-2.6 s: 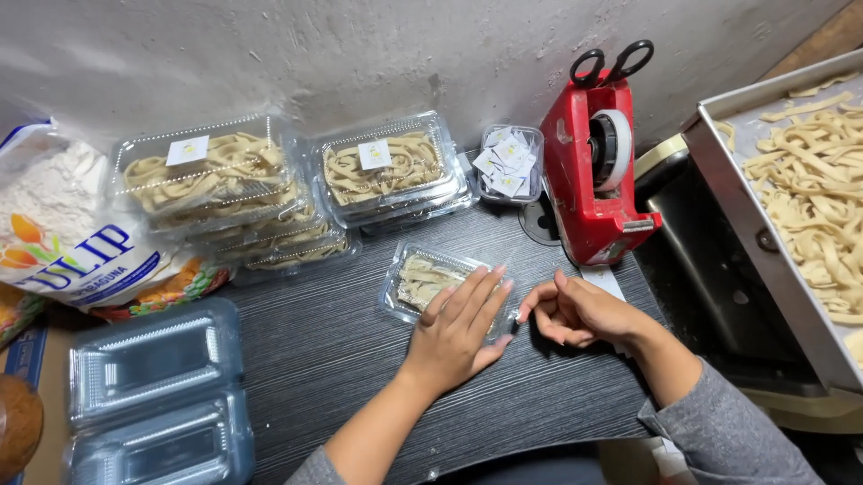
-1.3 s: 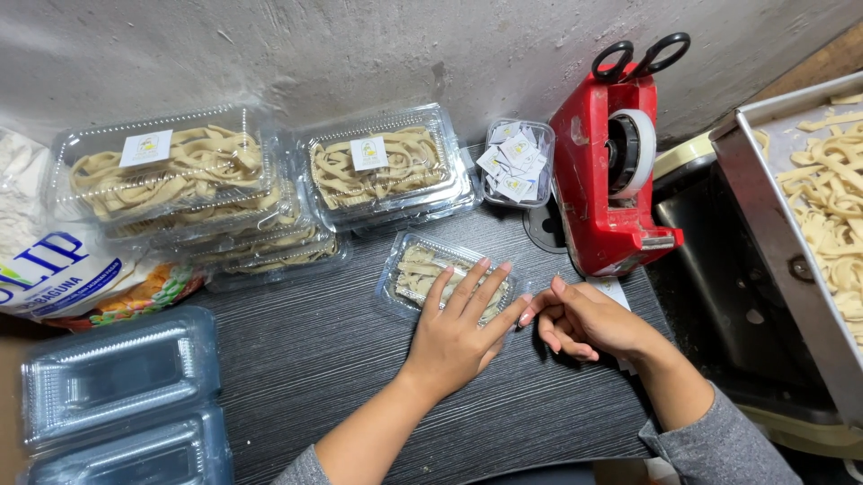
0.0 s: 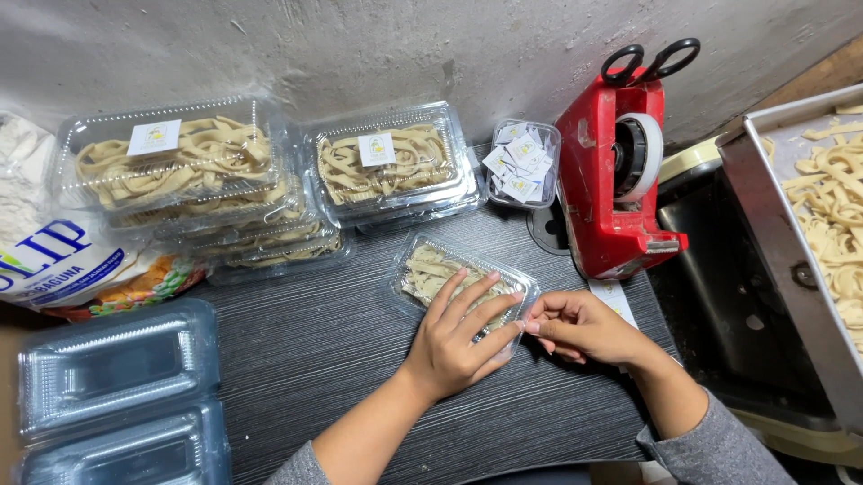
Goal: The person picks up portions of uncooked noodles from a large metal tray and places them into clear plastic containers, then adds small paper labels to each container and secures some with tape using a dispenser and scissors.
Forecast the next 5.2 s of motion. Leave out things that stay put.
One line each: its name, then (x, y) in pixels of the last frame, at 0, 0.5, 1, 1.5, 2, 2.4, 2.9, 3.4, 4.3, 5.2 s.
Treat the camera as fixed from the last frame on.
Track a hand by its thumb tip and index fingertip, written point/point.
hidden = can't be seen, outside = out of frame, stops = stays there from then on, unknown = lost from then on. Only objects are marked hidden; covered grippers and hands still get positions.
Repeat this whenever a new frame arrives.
clear plastic container of noodles: (461, 290) (448, 279) (446, 278) (445, 281) (447, 283) (447, 283) (443, 280) (441, 279) (449, 275) (454, 264)
left hand: (517, 342)/(518, 328) (513, 341)/(504, 341) (491, 317)/(507, 300) (499, 322)/(503, 308) (496, 322)/(501, 312) (498, 324)/(500, 313) (497, 327)/(495, 317) (495, 327)/(495, 319) (502, 330)/(509, 314) (504, 322)/(519, 276)
right hand: (530, 328)/(527, 333) (524, 328)/(513, 318) (519, 322)/(515, 323) (520, 326)/(518, 329) (525, 325)/(527, 332) (520, 326)/(519, 330) (513, 317)/(510, 318) (509, 313)/(505, 316) (510, 308)/(514, 324) (521, 292)/(521, 308)

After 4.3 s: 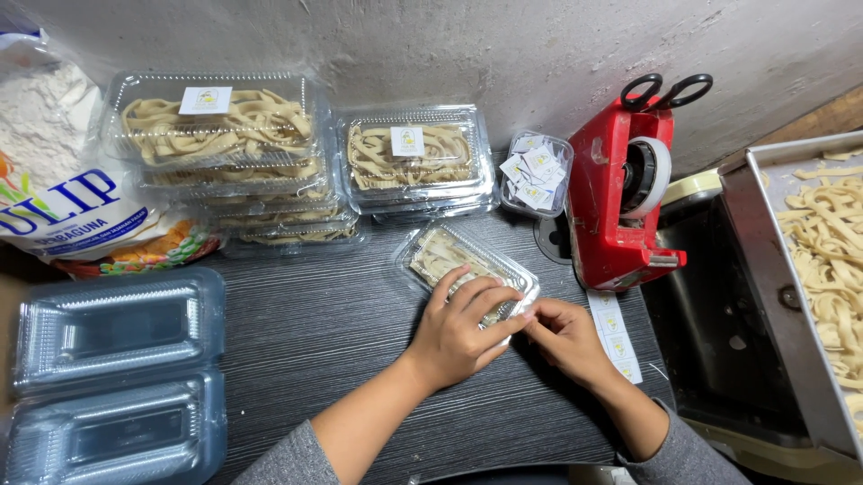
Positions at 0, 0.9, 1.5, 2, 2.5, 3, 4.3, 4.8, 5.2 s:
clear plastic container of noodles: (465, 276) (469, 266) (472, 267) (467, 267) (475, 277) (498, 281) (510, 277) stops
left hand: (515, 332)/(524, 317) (516, 325)/(538, 281) (517, 323)/(543, 282) (510, 318)/(541, 284) (501, 311)/(514, 266) (463, 316)/(465, 269) (476, 301)/(465, 264) stops
right hand: (518, 313)/(521, 329) (529, 299)/(528, 314) (535, 306)/(532, 320) (523, 302)/(525, 313) (725, 275)/(722, 251) (694, 241)/(684, 248) (702, 277)/(673, 268) (670, 266)/(659, 280) (671, 266)/(659, 284)

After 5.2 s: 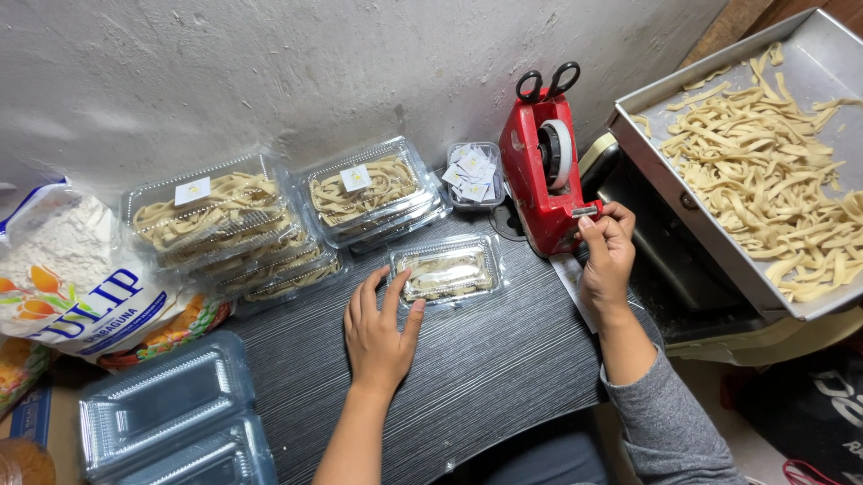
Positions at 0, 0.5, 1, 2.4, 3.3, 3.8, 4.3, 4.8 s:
clear plastic container of noodles: (446, 272) (446, 272) (446, 272) (464, 285) stops
left hand: (421, 302)/(407, 273) (421, 304)/(406, 274) (421, 304)/(405, 274) (481, 348)/(472, 305) (479, 338)/(486, 313) stops
right hand: (583, 221)/(582, 240) (585, 222)/(588, 243) (582, 220)/(585, 239) (588, 270)/(584, 253) (515, 388)/(485, 353) (522, 386)/(488, 354) stops

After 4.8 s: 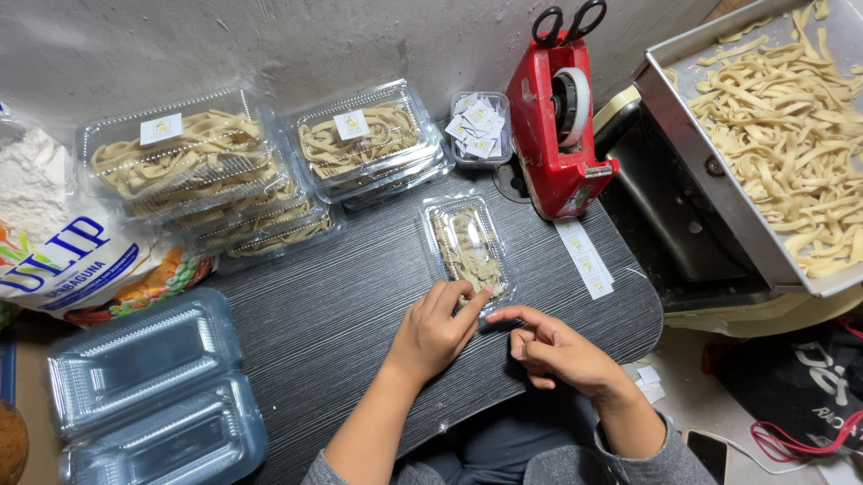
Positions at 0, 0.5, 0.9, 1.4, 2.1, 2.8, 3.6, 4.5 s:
left hand: (479, 307)/(486, 287) (479, 307)/(486, 287) (479, 309)/(486, 292) (482, 312)/(489, 299) (487, 302)/(486, 301) (486, 304)/(485, 309) (486, 303)/(485, 308) (493, 301)/(492, 299)
right hand: (519, 354)/(488, 320) (519, 351)/(487, 321) (518, 353)/(488, 319) (520, 349)/(491, 319) (522, 349)/(489, 311) (532, 341)/(495, 304) (506, 324)/(493, 317) (502, 317)/(499, 318)

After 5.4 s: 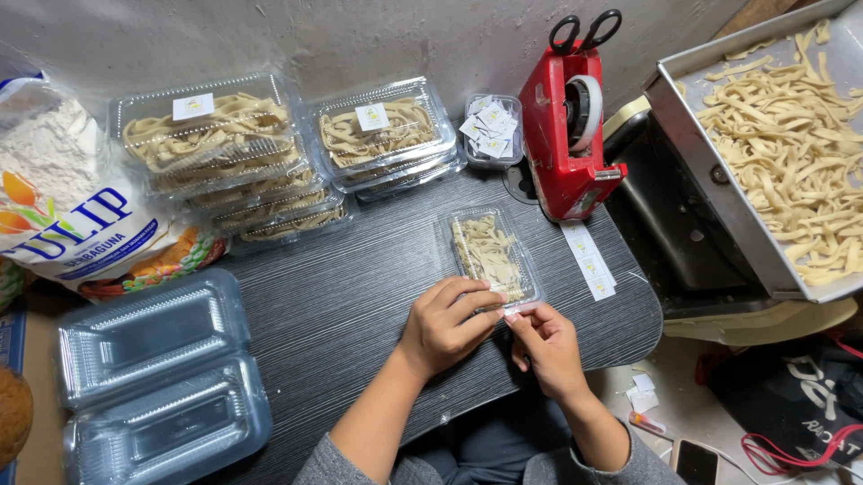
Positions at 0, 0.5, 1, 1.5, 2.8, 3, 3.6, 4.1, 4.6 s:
clear plastic container of noodles: (489, 259) (492, 262) (493, 262) (479, 228) (463, 288) stops
black-handled scissors: (581, 43) (581, 43) (581, 43) (581, 43) (581, 43) (581, 43) (581, 43) (581, 43) (606, 81)
small white paper label: hidden hidden hidden hidden hidden (476, 199) (546, 207) (590, 249) (583, 242)
left hand: (504, 311)/(495, 317) (506, 312)/(494, 323) (519, 317)/(501, 324) (422, 266)/(431, 261) (482, 233)/(484, 207) (486, 231)/(487, 223) (533, 235)/(535, 223) (564, 278)/(573, 269) (560, 274)/(567, 266)
right hand: (509, 316)/(509, 318) (510, 312)/(511, 328) (516, 308)/(512, 324) (537, 301)/(535, 312) outside outside (650, 131)/(651, 101) (550, 138)/(567, 93) (548, 138)/(569, 84)

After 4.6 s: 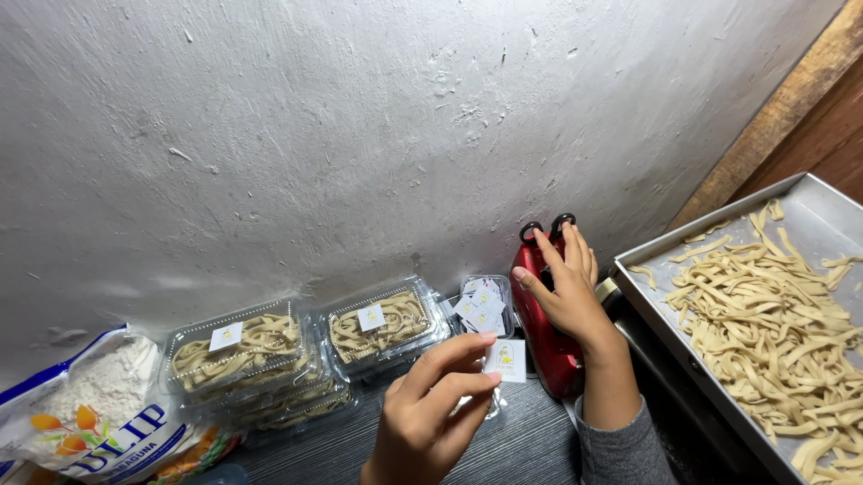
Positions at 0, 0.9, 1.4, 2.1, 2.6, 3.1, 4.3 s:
black-handled scissors: (547, 233) (558, 239) (529, 253) (473, 298) (502, 333) (457, 406) (458, 391)
small white paper label: (506, 360) (467, 317) (484, 341) (477, 348) (425, 327) (442, 334) (438, 345)
left hand: (493, 384)/(493, 378) (456, 344)/(450, 322) (483, 343)/(484, 341) (477, 353)/(477, 347) (415, 333)/(400, 307) (436, 344)/(436, 330) (434, 342)/(434, 349)
right hand: (520, 272)/(534, 230) (627, 248)/(609, 198) (593, 258)/(571, 230) (509, 300)/(480, 296) (518, 349)/(489, 278) (480, 428)/(469, 392) (466, 430)/(481, 396)

